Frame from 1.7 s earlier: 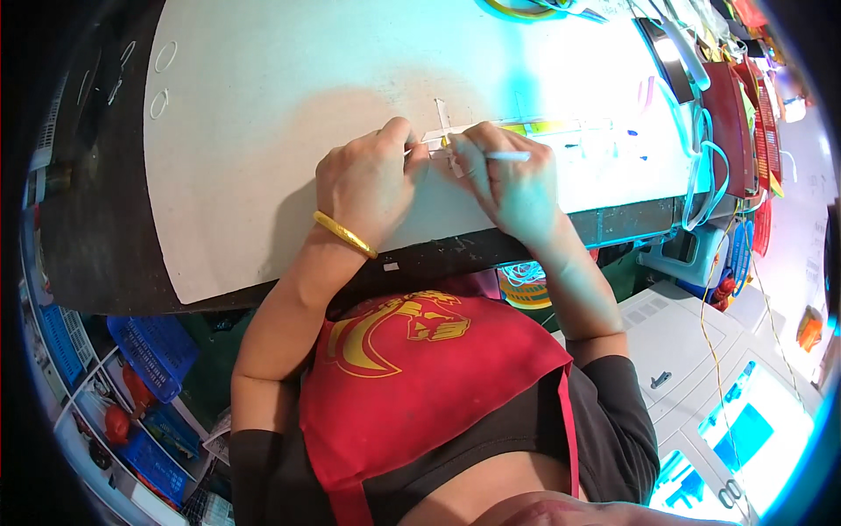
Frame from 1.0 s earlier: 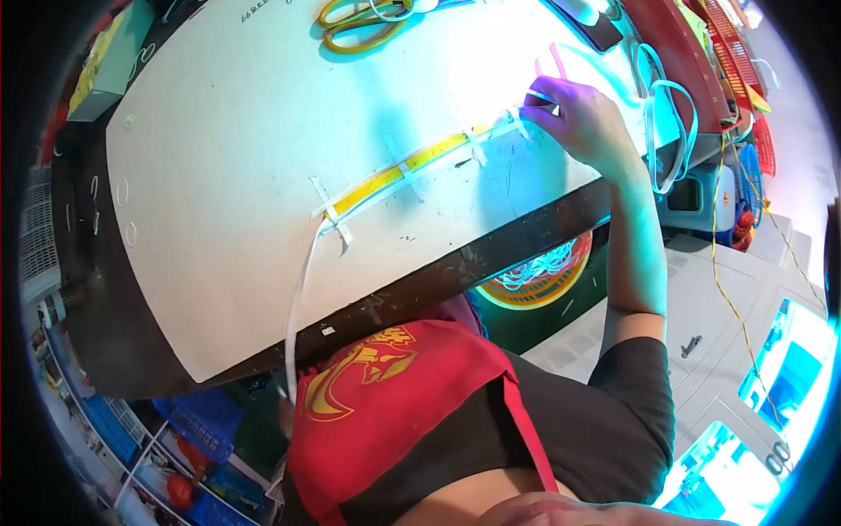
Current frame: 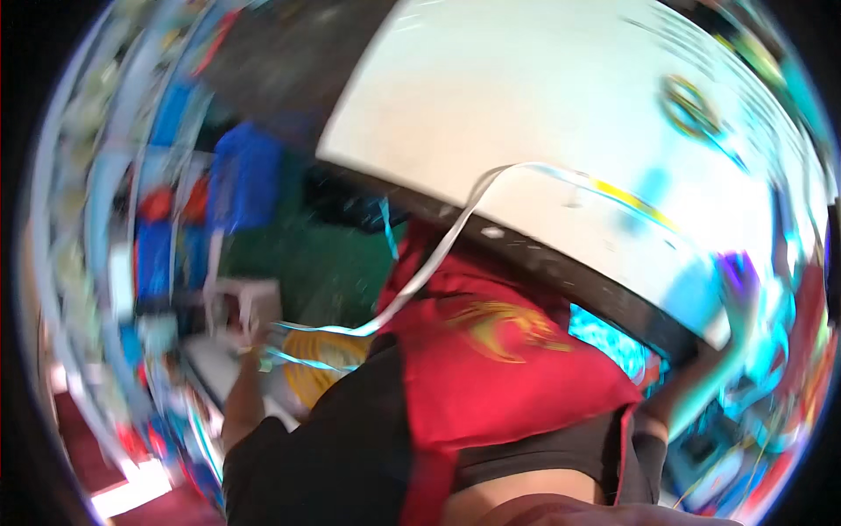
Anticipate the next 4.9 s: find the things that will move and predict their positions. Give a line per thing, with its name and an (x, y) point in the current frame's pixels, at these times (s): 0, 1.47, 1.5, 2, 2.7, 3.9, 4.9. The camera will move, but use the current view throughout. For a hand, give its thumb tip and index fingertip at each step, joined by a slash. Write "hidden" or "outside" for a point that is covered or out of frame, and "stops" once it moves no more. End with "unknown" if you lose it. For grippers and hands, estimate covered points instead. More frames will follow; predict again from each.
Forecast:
thin white marking pen: (736, 267) (727, 268) (729, 268) (692, 282) (738, 275) (723, 275) (690, 246)
long white flat strap: (526, 166) (628, 221) (629, 221) (628, 217) (604, 221) (611, 222) (605, 215)
left hand: (220, 313)/(203, 302) (488, 161)/(479, 161) (487, 161)/(478, 161) (489, 161)/(482, 162) (488, 160)/(480, 162) (495, 161)/(487, 161) (507, 164)/(503, 162)
right hand: (722, 273)/(721, 266) (719, 265)/(725, 260) (720, 264)/(725, 260) (699, 277)/(706, 256) (752, 269)/(727, 259) (704, 253)/(707, 247) (661, 227)/(666, 232)

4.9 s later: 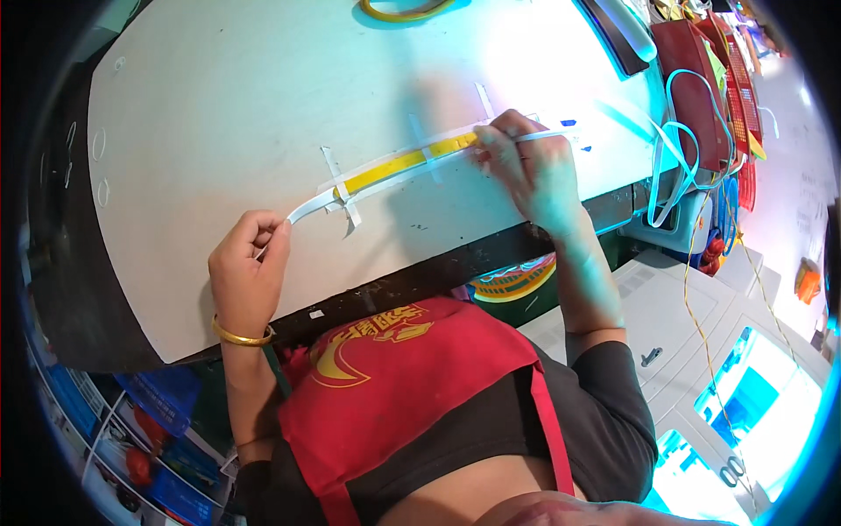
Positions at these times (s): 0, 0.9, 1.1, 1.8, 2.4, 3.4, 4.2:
thin white marking pen: (523, 138) (488, 156) (415, 164) (412, 175) (675, 165) hidden (606, 21)
long white flat strap: (407, 175) (395, 179) (334, 192) (340, 183) (424, 150) (401, 144) (415, 169)
left hand: (279, 227)/(275, 228) (288, 216)/(284, 219) (291, 216)/(286, 216) (296, 200)/(289, 199) (263, 209)/(265, 220) (269, 202)/(270, 211) (268, 226)/(263, 229)
right hand: (475, 145)/(484, 143) (430, 159)/(440, 158) (356, 177)/(373, 174) (374, 178)/(389, 176) (664, 162)/(681, 169) (562, 219)/(559, 219) (586, 40)/(613, 22)

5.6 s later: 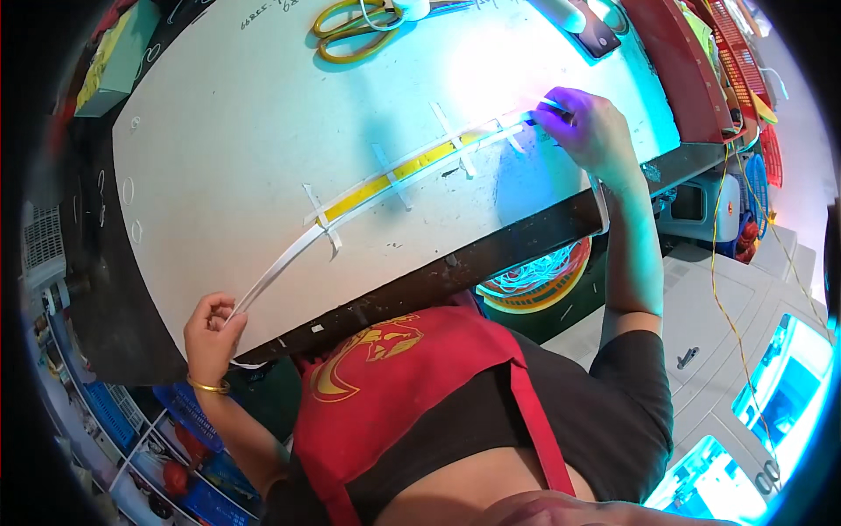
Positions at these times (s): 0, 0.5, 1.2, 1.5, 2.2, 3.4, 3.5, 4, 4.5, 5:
thin white marking pen: (555, 107) (609, 95) (559, 122) (564, 134) (525, 139) (459, 153) (439, 169) (378, 219) (423, 159) (615, 96)
long white flat strap: (401, 183) (406, 182) (406, 183) (407, 182) (400, 188) (377, 201) (372, 203) (326, 224) (355, 212) (399, 184)
left hand: (242, 316)/(232, 301) (283, 254)/(281, 256) (283, 251)/(277, 253) (284, 251)/(279, 251) (290, 250)/(284, 249) (298, 240)/(294, 243) (296, 239)/(292, 238) (302, 237)/(298, 237) (298, 239)/(293, 245) (250, 302)/(239, 284)
right hand: (541, 112)/(551, 104) (598, 92)/(606, 83) (520, 125)/(522, 109) (525, 131)/(528, 121) (486, 136)/(485, 127) (413, 167)/(426, 164) (384, 182)/(397, 181) (336, 213)/(343, 213) (389, 167)/(379, 168) (600, 90)/(610, 90)

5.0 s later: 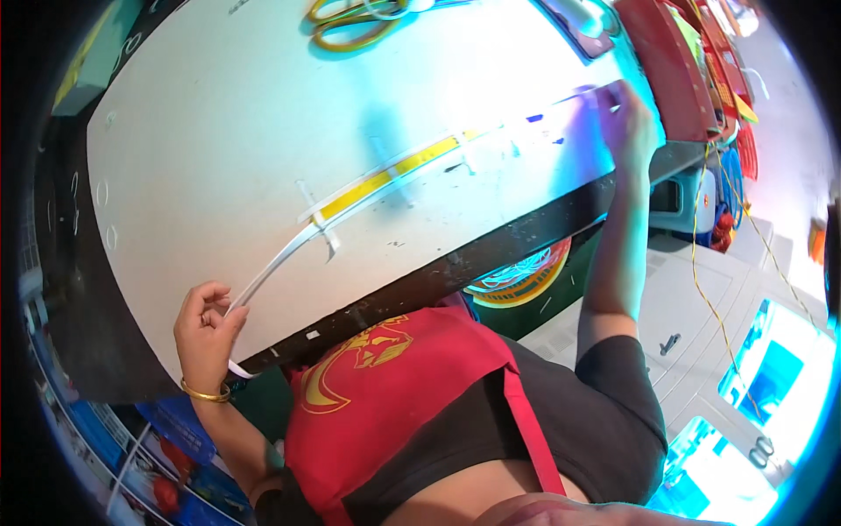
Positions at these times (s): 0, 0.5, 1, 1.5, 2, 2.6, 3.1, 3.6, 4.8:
thin white marking pen: (610, 100) (644, 126) (595, 114) (593, 118) (639, 132) (578, 125) (574, 141) (569, 129) (503, 162)
long white flat strap: (401, 179) (418, 172) (416, 174) (419, 170) (420, 171) (405, 177) (408, 178) (408, 181) (386, 193)
left hand: (238, 304)/(227, 286) (258, 253)/(259, 252) (275, 239)/(275, 238) (283, 238)/(283, 242) (289, 232)/(288, 234) (292, 236)/(290, 236) (295, 236)/(292, 237) (299, 239)/(294, 236) (296, 227)/(288, 224)
right hand: (596, 93)/(605, 93) (633, 102)/(598, 110) (584, 93)/(554, 92) (581, 98)/(554, 102) (639, 110)/(606, 102) (545, 113)/(541, 107) (538, 127)/(534, 126) (542, 117)/(527, 128) (456, 152)/(460, 149)

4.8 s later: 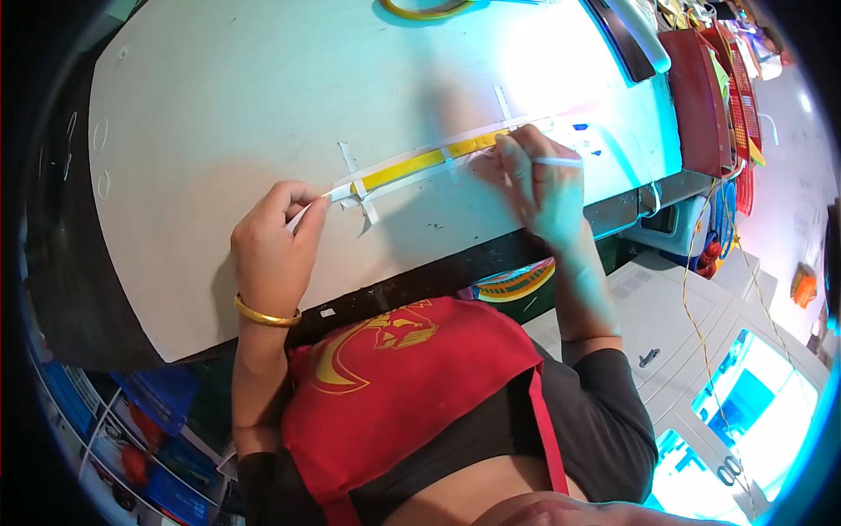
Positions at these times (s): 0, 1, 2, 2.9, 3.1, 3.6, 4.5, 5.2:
thin white marking pen: (544, 160) (418, 211) (694, 133) (595, 148) (604, 146) (593, 147) (528, 156) (428, 190)
long white flat strap: (418, 174) (351, 188) (457, 161) (421, 163) (427, 164) (429, 167) (412, 177) (341, 196)
left hand: (316, 198)/(307, 194) (331, 192)/(318, 195) (288, 218)/(284, 225) (263, 228)/(256, 240) (268, 224)/(262, 234) (276, 223)/(268, 231) (289, 219)/(278, 227) (300, 211)/(283, 220)
right hand: (500, 143)/(503, 141) (375, 187)/(387, 184) (683, 119)/(676, 116) (572, 121)/(565, 122) (575, 126)/(567, 122) (577, 125)/(554, 127) (479, 143)/(487, 146) (368, 181)/(387, 181)

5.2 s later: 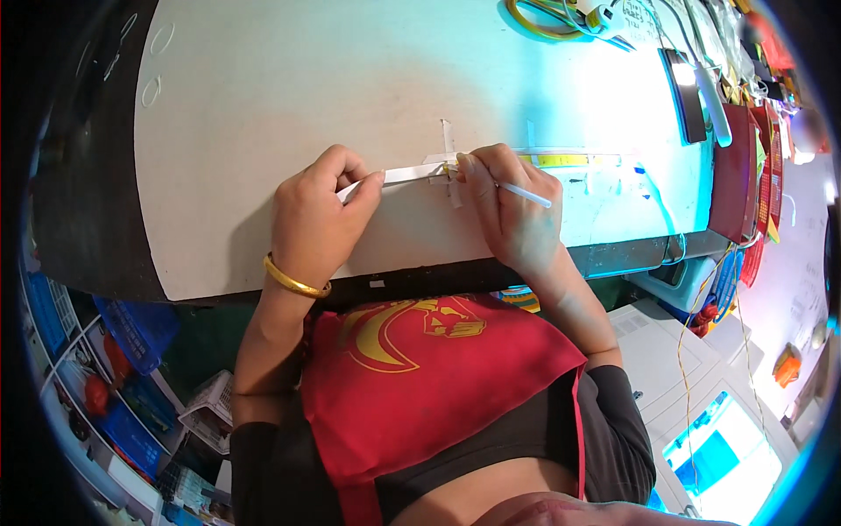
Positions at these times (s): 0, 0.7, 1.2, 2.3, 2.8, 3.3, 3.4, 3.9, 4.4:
thin white marking pen: (515, 189) (643, 176) (710, 206) (649, 186) (649, 180) (617, 184) (618, 188) (594, 192) (512, 183)
long white flat strap: (420, 171) (512, 169) (536, 168) (496, 168) (504, 169) (495, 171) (495, 173) (491, 174) (428, 166)
left hand: (374, 174)/(353, 178) (336, 184)/(329, 189) (341, 183)/(334, 187) (337, 179)/(332, 182) (354, 181)/(345, 179) (362, 175)/(355, 178) (365, 180)/(356, 180) (370, 180)/(358, 180) (381, 173)/(370, 172)
right hand: (460, 164)/(478, 169) (637, 160)/(642, 159) (700, 183)/(679, 183) (618, 166)/(623, 156) (632, 162)/(627, 162) (575, 163)/(577, 163) (579, 163)/(578, 164) (551, 169)/(561, 165) (454, 160)/(474, 170)

